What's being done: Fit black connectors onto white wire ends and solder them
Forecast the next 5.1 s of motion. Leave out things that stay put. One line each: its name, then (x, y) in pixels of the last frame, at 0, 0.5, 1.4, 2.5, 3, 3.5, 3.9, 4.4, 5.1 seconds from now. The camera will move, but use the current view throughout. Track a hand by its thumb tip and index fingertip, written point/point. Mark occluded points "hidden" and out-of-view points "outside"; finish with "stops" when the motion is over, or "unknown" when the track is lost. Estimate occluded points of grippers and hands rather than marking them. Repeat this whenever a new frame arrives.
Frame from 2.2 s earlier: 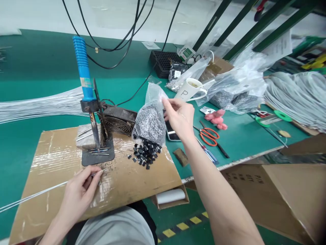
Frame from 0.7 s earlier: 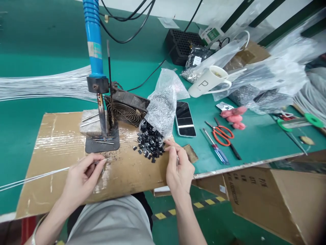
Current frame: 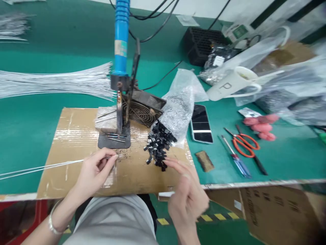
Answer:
pair of white wires: (46, 167) (34, 174) (36, 174) (25, 175) (26, 173) (25, 174) (24, 175) (26, 174) (24, 178)
thin solder wire: hidden (146, 180) (125, 181) (140, 174) (141, 172) (140, 173) (140, 174) (139, 172) (139, 171)
left hand: (115, 157)/(115, 160) (118, 165)/(118, 169) (118, 166)/(119, 169) (115, 165)/(115, 173) (116, 166)/(114, 174) (116, 165)/(115, 173) (116, 164)/(114, 173) (115, 165)/(114, 172) (113, 161)/(112, 169)
right hand: (178, 174)/(164, 163) (131, 165)/(125, 168) (130, 176)/(110, 202) (120, 166)/(118, 166) (121, 169)/(120, 173) (122, 167)/(120, 170) (122, 167)/(119, 168) (121, 164)/(119, 168) (124, 162)/(119, 161)

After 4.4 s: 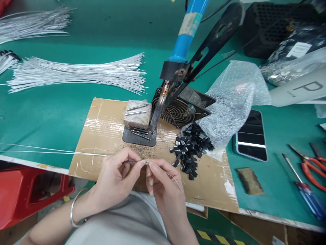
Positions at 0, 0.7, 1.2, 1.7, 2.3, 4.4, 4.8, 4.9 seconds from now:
pair of white wires: (65, 152) (65, 155) (65, 155) (65, 155) (66, 153) (80, 129) (70, 130) (68, 129)
left hand: (140, 161)/(138, 168) (140, 157)/(137, 165) (140, 158)/(137, 165) (141, 159)/(138, 164) (142, 162)/(138, 169) (136, 160)/(135, 163) (137, 159)/(134, 161) (137, 159)/(134, 161)
right hand: (151, 163)/(146, 166) (153, 161)/(145, 158) (151, 164)/(146, 160) (147, 164)/(145, 164) (149, 164)/(147, 171) unknown

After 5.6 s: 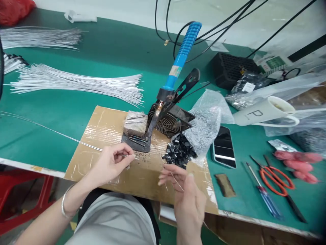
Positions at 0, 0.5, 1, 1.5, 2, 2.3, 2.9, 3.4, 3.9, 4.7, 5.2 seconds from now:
pair of white wires: (69, 137) (69, 140) (68, 142) (70, 141) (70, 138) (70, 138) (68, 139) (68, 138) (71, 131) (78, 135) (78, 135)
thin solder wire: (179, 186) (161, 179) (162, 178) (188, 182) (180, 185) (183, 180) (174, 173) (170, 174) (179, 172) (162, 196) (173, 190)
small black connector: hidden hidden hidden hidden hidden (168, 154) (154, 159) (150, 160) (151, 153) stops
left hand: (135, 155)/(133, 159) (136, 158)/(135, 161) (137, 160)/(136, 163) (137, 157)/(135, 161) (137, 155)/(135, 159) (137, 153)/(136, 156) (138, 153)/(137, 157) (138, 154)/(136, 159) (135, 158)/(136, 161) (141, 186)/(137, 196) (144, 178)/(137, 191)
right hand: (189, 174)/(167, 171) (142, 163)/(139, 165) (142, 162)/(139, 166) (170, 156)/(169, 155) (164, 155)/(166, 154) (167, 154)/(170, 154) (155, 158)/(156, 156) (152, 156)/(150, 156) (177, 157)/(176, 150) (168, 182)/(143, 194) (189, 186)/(174, 178)

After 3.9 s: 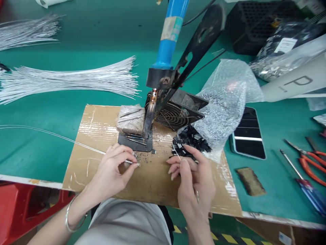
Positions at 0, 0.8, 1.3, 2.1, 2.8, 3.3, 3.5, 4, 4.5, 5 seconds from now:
pair of white wires: (65, 138) (73, 142) stops
thin solder wire: (188, 175) (168, 212) (181, 206) (170, 196) (193, 145) (189, 143) (190, 142) (191, 145) stops
left hand: (135, 161)/(136, 164) (141, 199)/(138, 211) (143, 191)/(136, 207) (139, 178)/(135, 192) (111, 175)/(114, 184) (110, 175)/(115, 183) (110, 174)/(114, 183) (110, 173)/(114, 182) (111, 173)/(115, 182) (113, 172)/(116, 181)
right hand: (185, 158)/(183, 147) (174, 196)/(144, 208) (202, 200)/(182, 185) (155, 183)/(158, 196) (167, 135)/(168, 144) (155, 132)/(155, 142) (156, 131)/(156, 142) (156, 131)/(156, 142) (156, 130)/(158, 140) (153, 129)/(156, 140)

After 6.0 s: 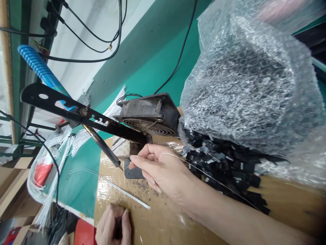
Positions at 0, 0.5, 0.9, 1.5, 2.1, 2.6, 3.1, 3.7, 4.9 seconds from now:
thin solder wire: (188, 163) (188, 163) (188, 163) (189, 163) (189, 164) (189, 164) (190, 164) (190, 164) (189, 177)
right hand: (130, 157)/(136, 165) (131, 157)/(135, 163) (130, 157)/(135, 164) (131, 158)/(135, 165) (130, 156)/(135, 164) (130, 157)/(135, 165) (131, 156)/(136, 164) (131, 156)/(135, 164) (138, 161)/(144, 174)

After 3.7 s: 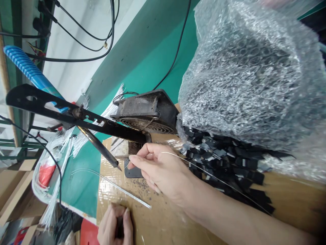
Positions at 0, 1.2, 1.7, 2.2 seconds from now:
thin solder wire: (190, 162) (188, 176) hidden hidden
left hand: (126, 205)/(129, 222) (126, 209)/(130, 221) (131, 211)/(131, 223) (131, 212)/(133, 222)
right hand: (130, 155)/(133, 163) (137, 160)/(142, 173) unknown

